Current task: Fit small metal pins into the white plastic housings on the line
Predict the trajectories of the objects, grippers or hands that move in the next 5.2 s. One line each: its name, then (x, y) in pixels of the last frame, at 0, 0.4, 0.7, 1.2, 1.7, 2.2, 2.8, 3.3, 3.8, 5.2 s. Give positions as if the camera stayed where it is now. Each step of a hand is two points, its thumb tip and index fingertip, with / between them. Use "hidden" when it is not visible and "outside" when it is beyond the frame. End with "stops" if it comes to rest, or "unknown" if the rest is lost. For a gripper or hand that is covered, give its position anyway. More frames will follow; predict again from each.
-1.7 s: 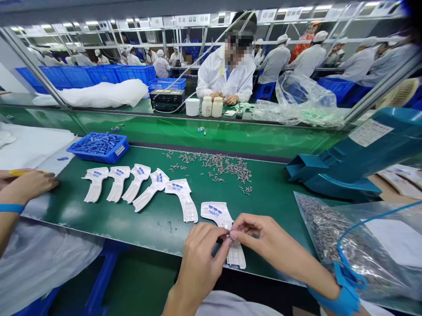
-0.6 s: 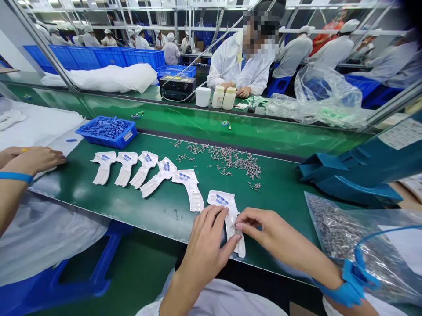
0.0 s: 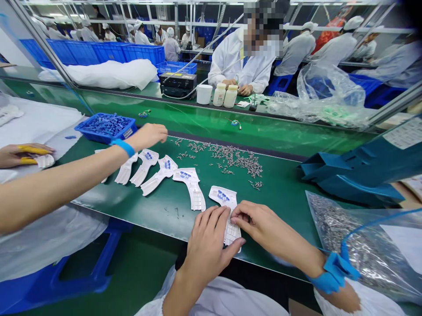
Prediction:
white plastic housing with blue inserts: (229, 211) (229, 211) (230, 208) (232, 211) (235, 212) (236, 209) (233, 209) (232, 210) (232, 210) (393, 102)
left hand: (241, 240)/(233, 212) (240, 239)/(232, 210) (241, 238)/(233, 211) (238, 237)/(233, 211) (237, 236)/(233, 210) (233, 225)/(237, 222) (231, 227)/(232, 222) (235, 234)/(229, 209) (237, 235)/(229, 210) (201, 208)/(205, 198)
right hand: (233, 216)/(234, 224) (233, 217)/(235, 223) (233, 218)/(239, 221) (259, 189)/(256, 187) (252, 186)/(249, 185) (240, 218)/(239, 228) (235, 215)/(234, 224) (238, 220)/(237, 227) (235, 221)/(240, 223) (262, 148)/(260, 145)

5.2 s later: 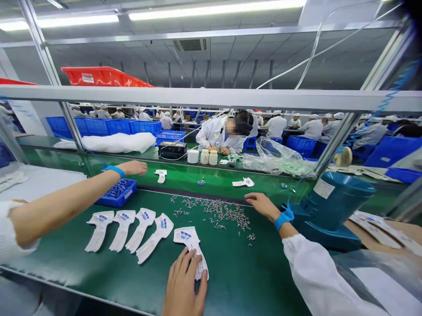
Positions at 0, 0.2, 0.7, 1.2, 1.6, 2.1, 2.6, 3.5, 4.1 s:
white plastic housing with blue inserts: (192, 246) (201, 249) (203, 249) (204, 248) (204, 247) (205, 247) (204, 247) (205, 246) (206, 251)
left hand: (202, 273)/(205, 259) (207, 279)/(212, 266) (210, 279)/(214, 266) (210, 278)/(214, 264) (211, 279)/(214, 264) (210, 279)/(214, 264) (210, 278)/(214, 263) (216, 268)/(219, 269) (217, 284)/(210, 254)
right hand: (247, 202)/(245, 199) (256, 224)/(247, 217) (267, 242)/(260, 230) (260, 246)/(251, 236) (255, 246)/(249, 238) (250, 247)/(246, 240) (247, 248)/(247, 251) (220, 265)/(215, 267) (213, 262)/(215, 269)

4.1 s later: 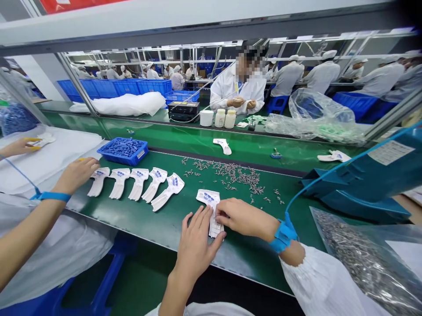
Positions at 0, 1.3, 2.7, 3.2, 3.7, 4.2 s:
left hand: (221, 232)/(216, 209) (224, 237)/(217, 212) (222, 235)/(222, 218) (222, 236)/(223, 219) (222, 237)/(223, 219) (221, 235)/(221, 216)
right hand: (219, 216)/(221, 221) (222, 212)/(224, 210) (254, 204)/(252, 207) (227, 223)/(225, 230) (223, 218)/(222, 224) (220, 218)/(223, 216)

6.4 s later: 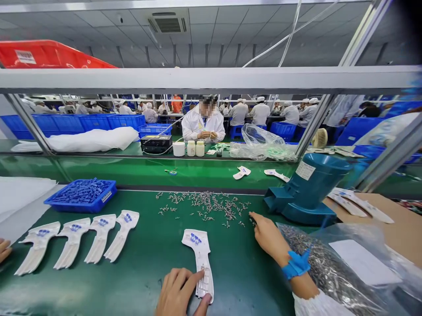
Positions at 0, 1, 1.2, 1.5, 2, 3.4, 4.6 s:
small metal pin: hidden (254, 224) (255, 222) (255, 222) (206, 267) hidden hidden
right hand: (257, 224)/(250, 212) (257, 224)/(257, 225) (258, 224)/(257, 225) (259, 226)/(255, 226) (209, 265)/(207, 270) (204, 263)/(205, 252) (238, 235)/(240, 234)

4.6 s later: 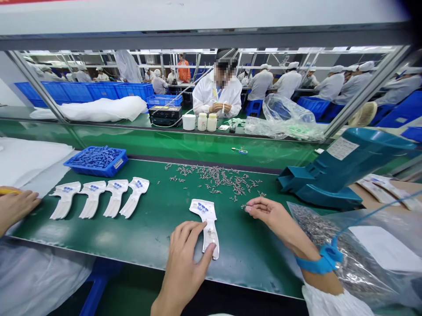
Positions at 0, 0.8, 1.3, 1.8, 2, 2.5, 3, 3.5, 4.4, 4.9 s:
white plastic housing with blue inserts: (208, 221) (205, 209) (205, 209) (205, 209) (205, 209) (205, 209) (205, 209) (205, 209) (210, 218) (210, 220)
small metal pin: (244, 207) (236, 214) (228, 212) (229, 213) (229, 214) (237, 220) (233, 216) (231, 218) hidden hidden
left hand: (211, 243)/(211, 225) (223, 224)/(231, 217) (223, 217)/(231, 209) (223, 216)/(231, 215) (224, 216)/(230, 216) (230, 220)/(238, 221) (230, 218)/(234, 220) (227, 222)/(233, 219) (205, 225)/(208, 222) (205, 229)/(211, 226)
right hand: (245, 207)/(246, 207) (239, 218)/(233, 213) (232, 213)/(227, 210) (231, 213)/(231, 212) (231, 214)/(232, 211) (239, 220)/(241, 214) (237, 218)/(239, 214) (232, 218)/(233, 216) (346, 148)/(336, 147) (235, 232)/(230, 235)

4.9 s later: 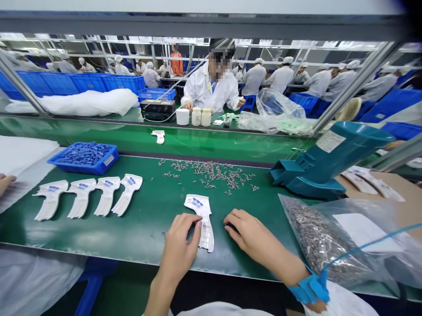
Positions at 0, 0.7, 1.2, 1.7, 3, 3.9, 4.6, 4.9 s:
left hand: (199, 224)/(205, 221) (204, 232)/(207, 220) (208, 235)/(209, 224) (208, 228)/(210, 223) (203, 237)/(207, 236) (203, 231)/(200, 219) (213, 238)/(207, 218) (215, 240)/(209, 221)
right hand: (228, 226)/(224, 229) (216, 227)/(212, 226) (215, 224)/(210, 228) (216, 225)/(211, 225) (212, 223)/(208, 229) (205, 228)/(205, 236) (211, 219)/(216, 229) (209, 220)/(214, 229)

